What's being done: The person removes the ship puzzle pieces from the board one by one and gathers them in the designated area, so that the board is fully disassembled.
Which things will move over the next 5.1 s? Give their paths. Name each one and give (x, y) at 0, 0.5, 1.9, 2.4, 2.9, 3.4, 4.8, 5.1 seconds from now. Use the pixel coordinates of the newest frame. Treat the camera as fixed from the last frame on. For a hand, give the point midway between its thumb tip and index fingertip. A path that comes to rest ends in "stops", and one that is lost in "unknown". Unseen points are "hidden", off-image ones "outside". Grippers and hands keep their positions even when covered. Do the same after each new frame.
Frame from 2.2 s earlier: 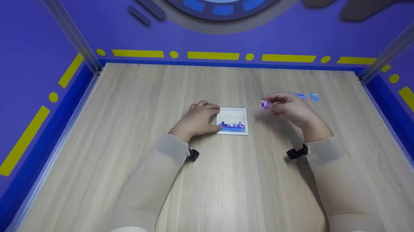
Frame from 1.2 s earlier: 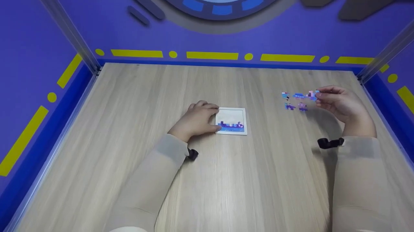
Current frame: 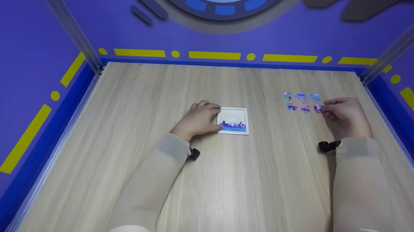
right hand: (325, 108) (325, 109) (301, 94) (264, 97) (241, 102) (231, 117) (230, 127) (230, 127)

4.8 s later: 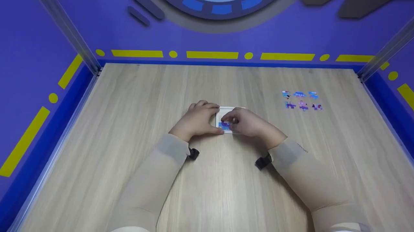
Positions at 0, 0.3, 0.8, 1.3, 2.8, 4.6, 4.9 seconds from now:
blue and purple corner puzzle piece: (223, 126) (223, 126) (223, 124) (223, 124) (278, 111) (292, 116) (292, 116)
right hand: (228, 126) (229, 126) (228, 126) (228, 125) (280, 109) (298, 115) (297, 115)

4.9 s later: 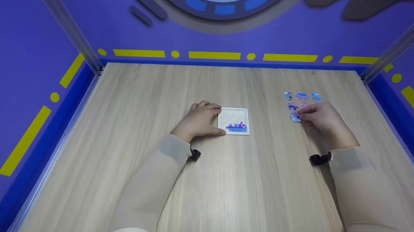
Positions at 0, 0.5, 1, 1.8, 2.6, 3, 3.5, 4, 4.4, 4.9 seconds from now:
right hand: (300, 117) (299, 115) (280, 109) (249, 107) (237, 121) (237, 125) (238, 130) (239, 130) (239, 129) (243, 122)

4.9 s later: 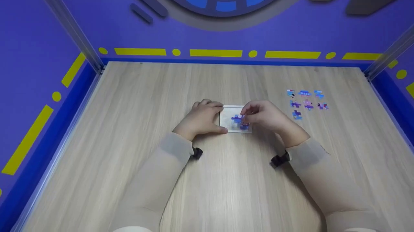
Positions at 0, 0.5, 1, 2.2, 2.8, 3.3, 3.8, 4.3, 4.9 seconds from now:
blue ship-hull edge puzzle piece: (238, 119) (263, 101) (297, 88) (312, 102) (316, 111) (312, 115) stops
right hand: (245, 120) (269, 102) (302, 88) (316, 100) (320, 110) (314, 117) (316, 117) (318, 118) (303, 108)

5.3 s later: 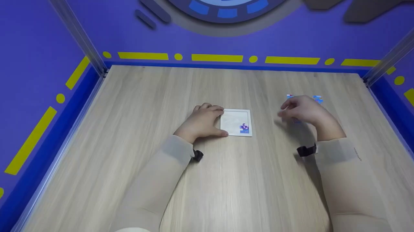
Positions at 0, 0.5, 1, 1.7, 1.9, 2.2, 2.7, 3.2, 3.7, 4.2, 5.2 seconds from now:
corner puzzle piece with lifebuoy: (244, 128) (244, 128) (244, 128) (244, 129) (244, 128) (245, 128) (244, 128) (246, 124) (247, 121) (260, 111) (305, 111)
right hand: (281, 114) (261, 122) (248, 129) (247, 131) (248, 130) (248, 131) (247, 129) (248, 125) (249, 121) (262, 112) (304, 109)

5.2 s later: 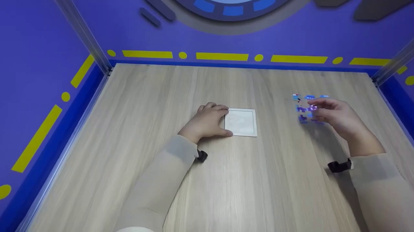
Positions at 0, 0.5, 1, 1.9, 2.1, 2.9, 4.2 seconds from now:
corner puzzle piece with lifebuoy: (312, 111) (334, 109) (334, 113) (335, 119) stops
right hand: (311, 110) (336, 107) (335, 113) (337, 119) stops

